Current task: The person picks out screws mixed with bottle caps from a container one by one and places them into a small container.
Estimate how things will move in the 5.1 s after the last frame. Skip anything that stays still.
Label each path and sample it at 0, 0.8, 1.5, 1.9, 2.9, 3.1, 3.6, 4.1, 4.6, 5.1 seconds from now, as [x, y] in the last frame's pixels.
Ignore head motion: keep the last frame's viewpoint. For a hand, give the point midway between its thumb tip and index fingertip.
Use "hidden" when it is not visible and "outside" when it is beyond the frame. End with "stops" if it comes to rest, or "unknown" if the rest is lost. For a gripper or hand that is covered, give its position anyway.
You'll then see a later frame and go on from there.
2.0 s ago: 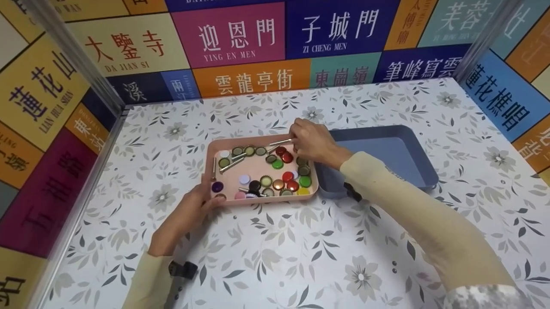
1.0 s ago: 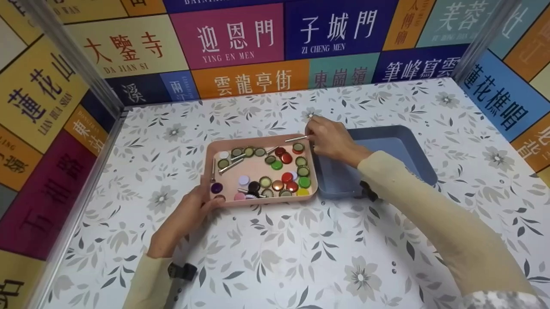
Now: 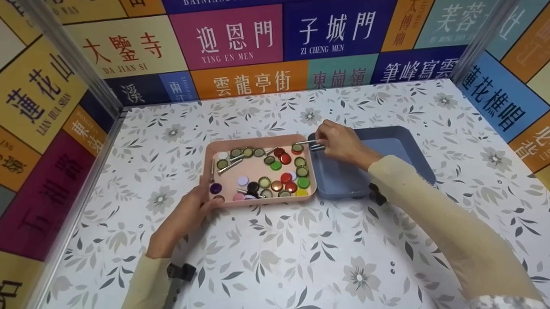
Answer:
long silver screw: [308, 142] [317, 145] [322, 147] stops
right hand: [323, 138] [331, 142] [335, 142] [337, 144] [337, 146] [337, 146] [339, 145] [338, 142] [329, 137] [317, 134]

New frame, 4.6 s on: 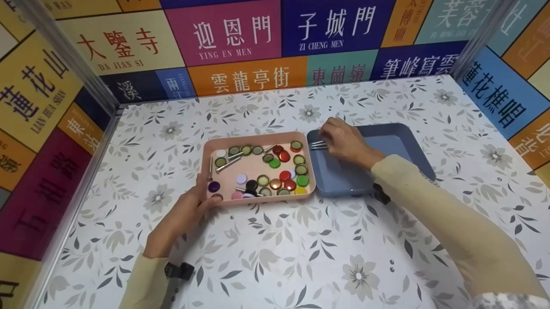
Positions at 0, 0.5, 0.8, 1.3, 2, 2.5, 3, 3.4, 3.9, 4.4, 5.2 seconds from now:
right hand: [328, 134] [316, 131] [309, 131] [298, 132] [288, 136] [281, 136] [278, 138] [279, 139] [277, 138] [275, 138] [280, 141]

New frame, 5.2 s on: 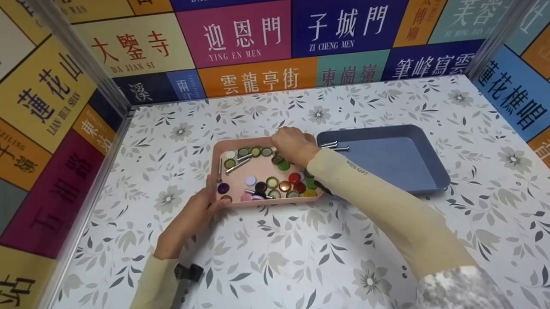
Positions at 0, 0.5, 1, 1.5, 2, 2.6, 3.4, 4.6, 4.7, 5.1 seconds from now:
short silver screw: [278, 151] [277, 151] [277, 151] [277, 151] [277, 148] [289, 142] [306, 139] [325, 138] [327, 138] [329, 141]
right hand: [289, 143] [290, 147] [287, 146] [287, 147] [285, 144] [298, 140] [315, 135] [336, 135] [339, 136] [341, 138]

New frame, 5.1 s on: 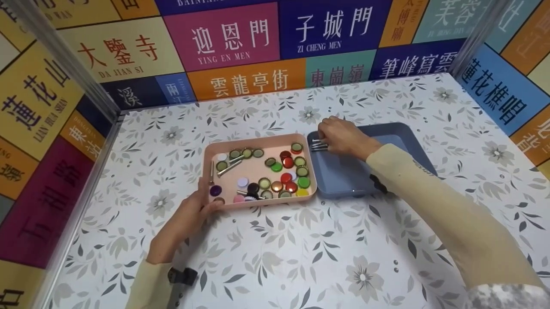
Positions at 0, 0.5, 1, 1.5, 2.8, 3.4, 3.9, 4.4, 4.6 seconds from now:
right hand: [331, 137] [329, 143] [327, 146] [327, 146] [320, 138] [315, 137] [305, 144] [294, 153] [292, 157]

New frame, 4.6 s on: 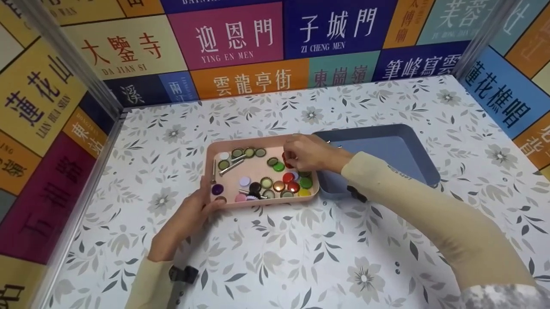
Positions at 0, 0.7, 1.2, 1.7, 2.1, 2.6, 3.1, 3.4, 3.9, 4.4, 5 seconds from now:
long silver screw: [249, 193] [249, 193] [249, 193] [249, 193] [249, 193] [249, 193] [250, 193] [250, 193] [253, 191] [259, 184] [268, 177]
right hand: [294, 157] [283, 167] [277, 176] [271, 185] [269, 190] [269, 192] [269, 191] [271, 190] [274, 187] [278, 178] [286, 172]

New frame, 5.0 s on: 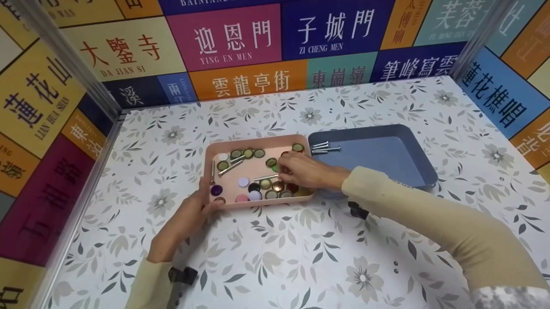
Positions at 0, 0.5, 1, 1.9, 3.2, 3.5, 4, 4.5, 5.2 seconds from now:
long silver screw: [267, 178] [279, 172] [290, 165] [304, 153] [322, 150] [324, 149] [325, 152] stops
right hand: [285, 172] [297, 165] [308, 159] [321, 149] [340, 144] [342, 144] [345, 148] stops

